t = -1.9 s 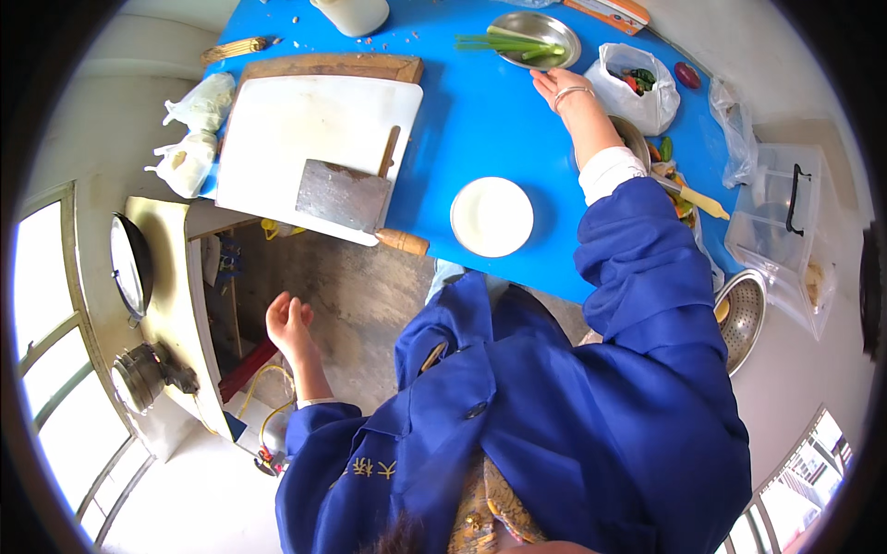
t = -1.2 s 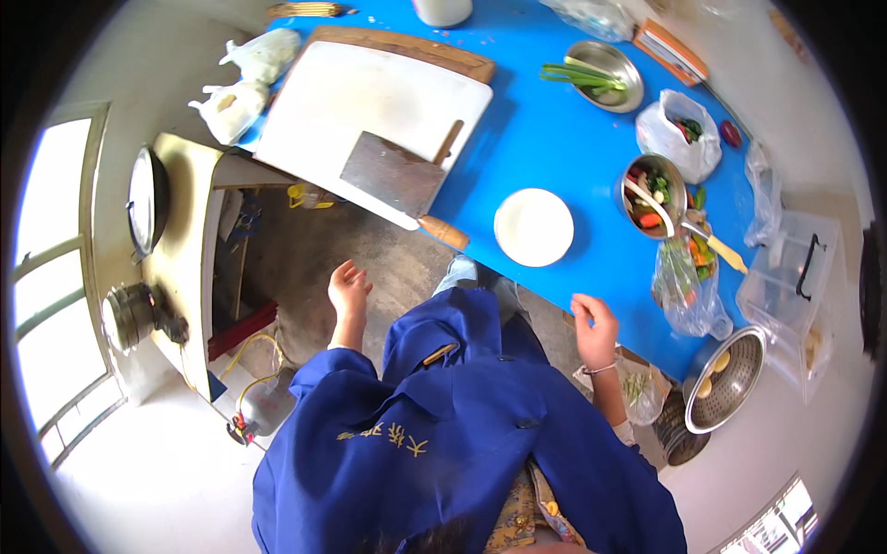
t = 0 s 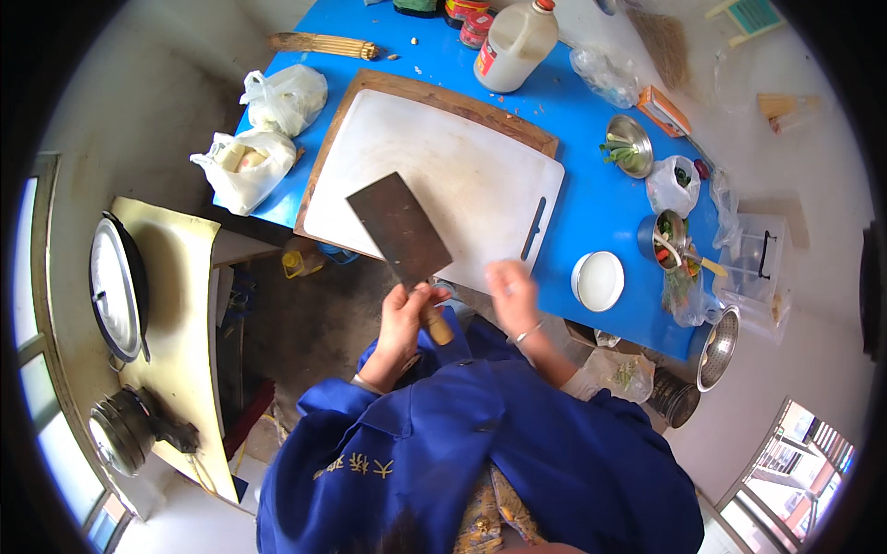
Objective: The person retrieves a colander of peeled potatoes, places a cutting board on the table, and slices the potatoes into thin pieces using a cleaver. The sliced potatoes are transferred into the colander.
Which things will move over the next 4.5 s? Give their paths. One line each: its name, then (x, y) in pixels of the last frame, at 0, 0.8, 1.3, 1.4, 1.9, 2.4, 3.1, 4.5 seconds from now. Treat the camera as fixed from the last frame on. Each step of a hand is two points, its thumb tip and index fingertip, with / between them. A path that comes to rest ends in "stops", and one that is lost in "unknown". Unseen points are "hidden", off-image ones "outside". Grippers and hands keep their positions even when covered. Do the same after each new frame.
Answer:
cleaver with wooden handle: (406, 241) (330, 374) (373, 474) (372, 472) (377, 457) (352, 427) (352, 465) outside
white plastic cutting board: (441, 187) (433, 240) (326, 417) (320, 423) (353, 406) (348, 360) (358, 397) (357, 534)
bamboo pot brush: (326, 46) (326, 46) (326, 46) (326, 46) (326, 46) (326, 46) (321, 36) (350, 448)
left hand: (423, 285)/(431, 288) (346, 379)/(340, 381) (349, 471)/(346, 463) (352, 471)/(348, 463) (365, 452)/(367, 443) (333, 414)/(336, 413) (337, 460)/(343, 458) outside/(364, 550)
right hand: (489, 277)/(489, 275) (533, 282)/(514, 294) (371, 454)/(366, 452) (345, 457)/(342, 454) (358, 425)/(362, 426) (390, 370)/(394, 377) (346, 57)/(360, 37) (376, 450)/(370, 434)

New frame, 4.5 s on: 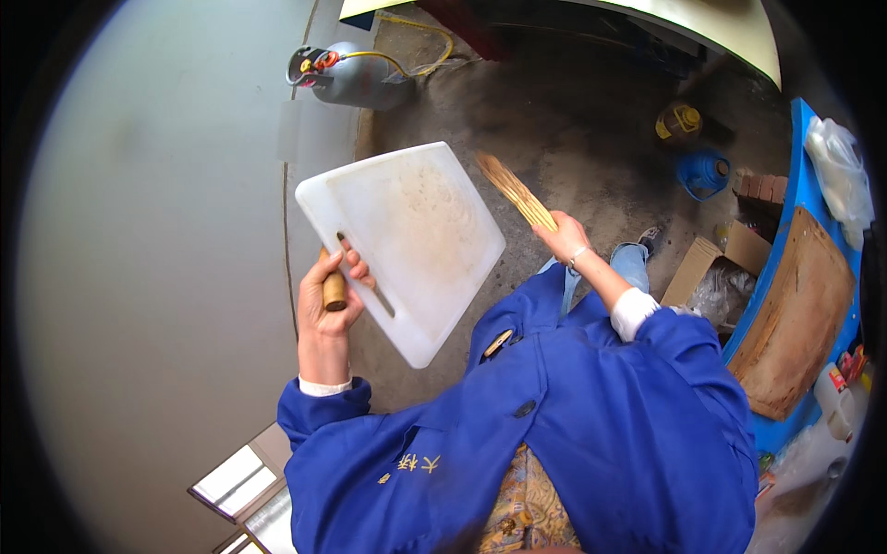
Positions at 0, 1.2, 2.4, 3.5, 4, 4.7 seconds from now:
cleaver with wooden handle: (333, 284) (358, 233) (363, 289) hidden hidden hidden
white plastic cutting board: (410, 242) (431, 234) (448, 284) (418, 226) (404, 218) (400, 193)
bamboo pot brush: (518, 194) (749, 234) (860, 228) hidden hidden hidden
left hand: (334, 253)/(344, 241) (361, 204)/(370, 200) (388, 291)/(388, 292) (394, 245)/(399, 247) (387, 246)/(394, 250) (380, 226)/(386, 227)
right hand: (517, 231)/(528, 217) (720, 282)/(719, 269) (852, 241)/(861, 247) unknown

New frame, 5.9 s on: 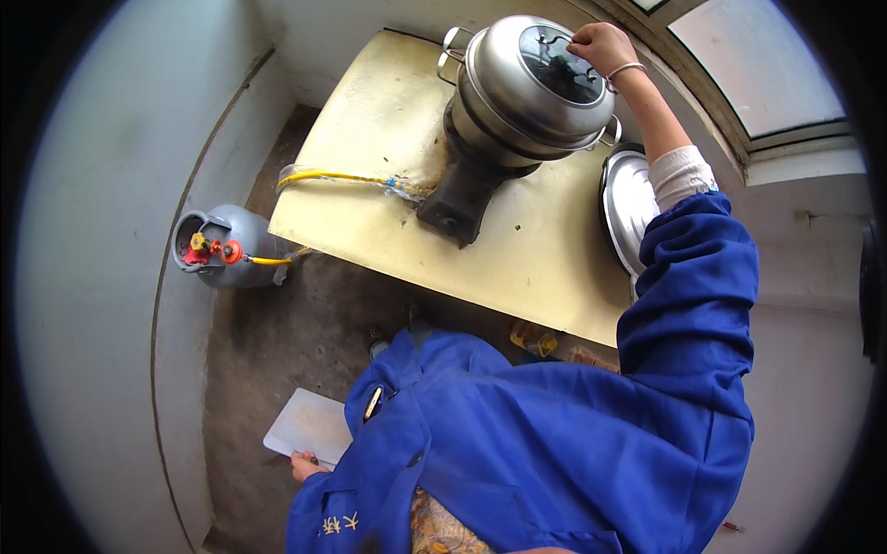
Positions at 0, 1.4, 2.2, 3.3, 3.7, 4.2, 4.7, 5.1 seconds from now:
cleaver with wooden handle: hidden hidden hidden hidden hidden (469, 443) (499, 514) (472, 528)
white plastic cutting board: (310, 427) (296, 414) (292, 415) (283, 349) (360, 361) (460, 458) (478, 525) (465, 532)
left hand: (297, 453)/(302, 454) (280, 442)/(284, 443) (276, 442)/(278, 445) (265, 360)/(265, 358) (366, 368)/(365, 366) (457, 448)/(451, 448) (481, 521)/(480, 518) (454, 538)/(455, 535)
right hand: (571, 48)/(576, 42) (614, 131)/(605, 146) (647, 236)/(628, 228) (472, 457)/(470, 453) (434, 528)/(431, 526) outside outside outside

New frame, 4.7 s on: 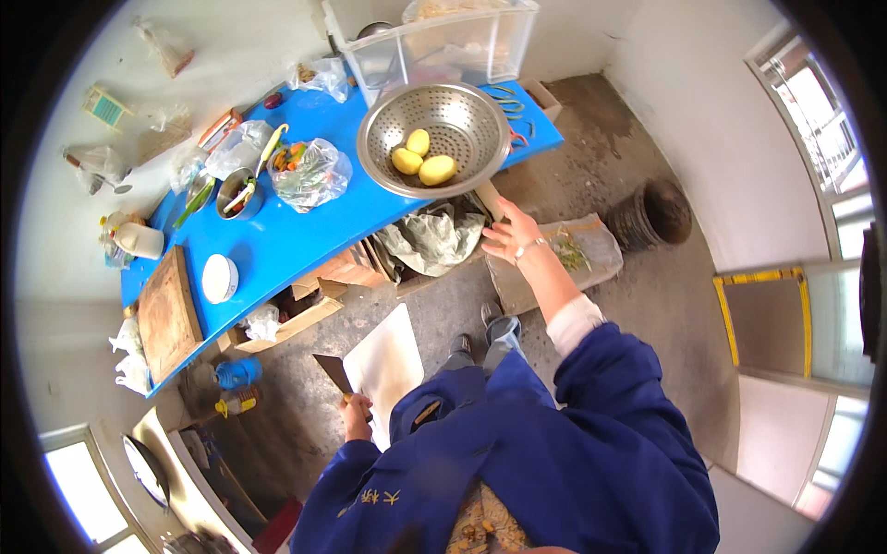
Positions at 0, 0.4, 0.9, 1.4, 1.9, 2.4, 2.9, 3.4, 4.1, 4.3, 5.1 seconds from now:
cleaver with wooden handle: (337, 377) (367, 412) (379, 448) (390, 429) (385, 428) (376, 422) (404, 471) (427, 522) outside outside (104, 464)
white plastic cutting board: (387, 366) (400, 389) (418, 425) (412, 402) (415, 412) (404, 405) (431, 436) (447, 496) outside outside (174, 436)
steel colander: (434, 138) (431, 142) (523, 227) (605, 296) (606, 322) (602, 306) (606, 310) (601, 253) (610, 222) stops
peeled potato: (438, 170) (436, 174) (531, 262) (594, 325) (592, 350) (590, 337) (596, 346) (583, 291) (585, 307) (585, 307) hidden
peeled potato: (406, 161) (405, 163) (493, 252) (573, 305) (577, 326) (571, 311) (566, 323) (551, 258) (555, 268) (555, 268) hidden
small peeled potato: (419, 143) (417, 145) (504, 227) (591, 293) (595, 314) (588, 297) (584, 296) (574, 238) (578, 247) (578, 247) hidden
left hand: (361, 396)/(360, 396) (399, 429)/(395, 429) (407, 449)/(410, 452) (420, 429)/(418, 431) (404, 435)/(405, 437) (391, 434)/(393, 435) (425, 469)/(424, 468) (457, 514)/(449, 514) outside outside (136, 472)/(130, 466)
right hand: (497, 197)/(503, 212) (472, 174)/(480, 180) (582, 261)/(575, 258) (630, 336)/(624, 340) (619, 363)/(615, 366) (614, 357)/(610, 359) (628, 329)/(621, 324) (614, 266)/(605, 277) (512, 389)/(505, 381) (364, 455)/(360, 436) (211, 372)/(232, 377)

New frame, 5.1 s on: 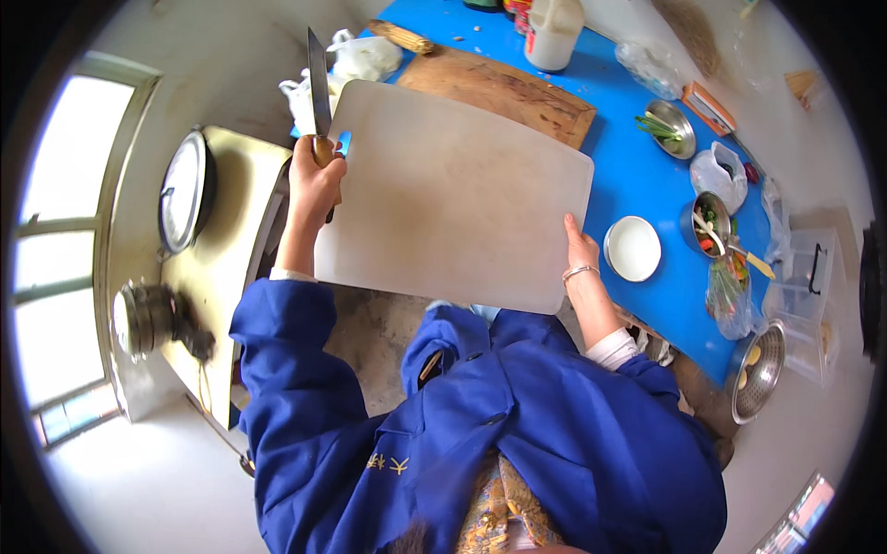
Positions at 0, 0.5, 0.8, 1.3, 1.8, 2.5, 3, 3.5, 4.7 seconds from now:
cleaver with wooden handle: (320, 97) (422, 72) (430, 84) (469, 123) (480, 119) stops
white plastic cutting board: (455, 197) (485, 171) (485, 166) (484, 156) (484, 156) (484, 156) (486, 141) (488, 143) (496, 143)
stacked white bowls: (632, 248) (632, 248) (632, 248) (632, 248) (639, 228) (654, 171) stops
left hand: (338, 160)/(330, 146) (405, 118)/(404, 109) (400, 132)/(403, 119) (417, 149)/(426, 143) (392, 184)/(391, 173) (474, 210)/(478, 226) (378, 139)/(373, 142) (394, 128)/(385, 135) (406, 142)/(396, 150)
right hand: (567, 212)/(560, 230) (566, 210)/(562, 236) (564, 205)/(565, 225) (636, 298)/(627, 298) (642, 265)/(628, 267) (654, 220)/(642, 222) (563, 204)/(582, 213) (566, 204)/(571, 204) (576, 200)/(578, 200)

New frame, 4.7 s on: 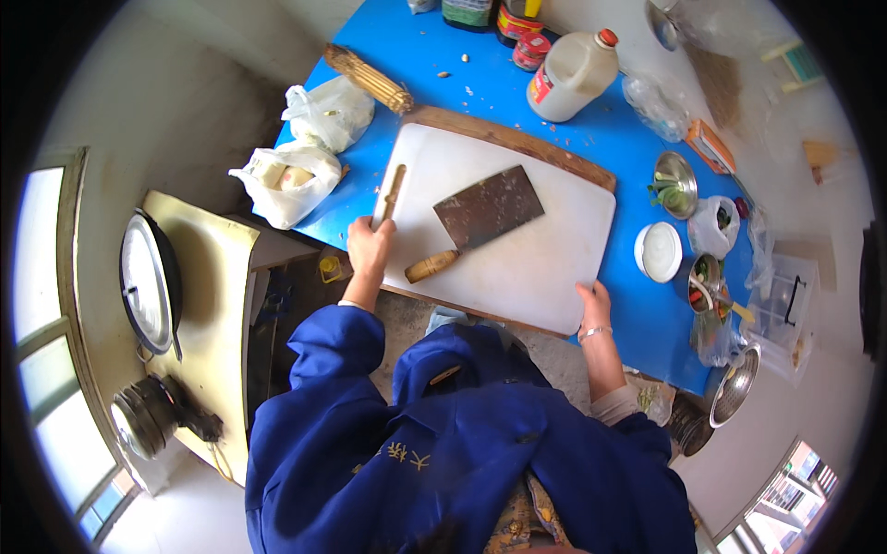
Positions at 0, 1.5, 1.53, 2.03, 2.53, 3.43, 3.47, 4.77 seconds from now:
wooden cutting board: (513, 140) (538, 150) stops
steel colander: (735, 386) (735, 386) (735, 386) (735, 386) (735, 386) (735, 386) (735, 386) (656, 396)
peeled potato: hidden hidden hidden (716, 389) (715, 362) (709, 377) (699, 374) (595, 351)
peeled potato: hidden hidden hidden (726, 373) (726, 373) (726, 373) (726, 373) (648, 372)
small peeled potato: hidden hidden hidden (731, 368) (731, 368) (731, 368) (731, 368) (672, 382)
left hand: (388, 224)/(376, 225) (341, 244)/(329, 233) (345, 245)/(334, 233) (466, 259)/(466, 241) (559, 341)/(561, 328) (677, 382)/(672, 347) (687, 387)/(681, 353) (603, 339)/(593, 330)
right hand: (577, 282)/(578, 275) (609, 337)/(605, 337) (611, 342)/(607, 340) (705, 416)/(704, 416) (701, 366)/(718, 352) (713, 394)/(729, 381) (711, 393)/(727, 381) (657, 446)/(658, 447)

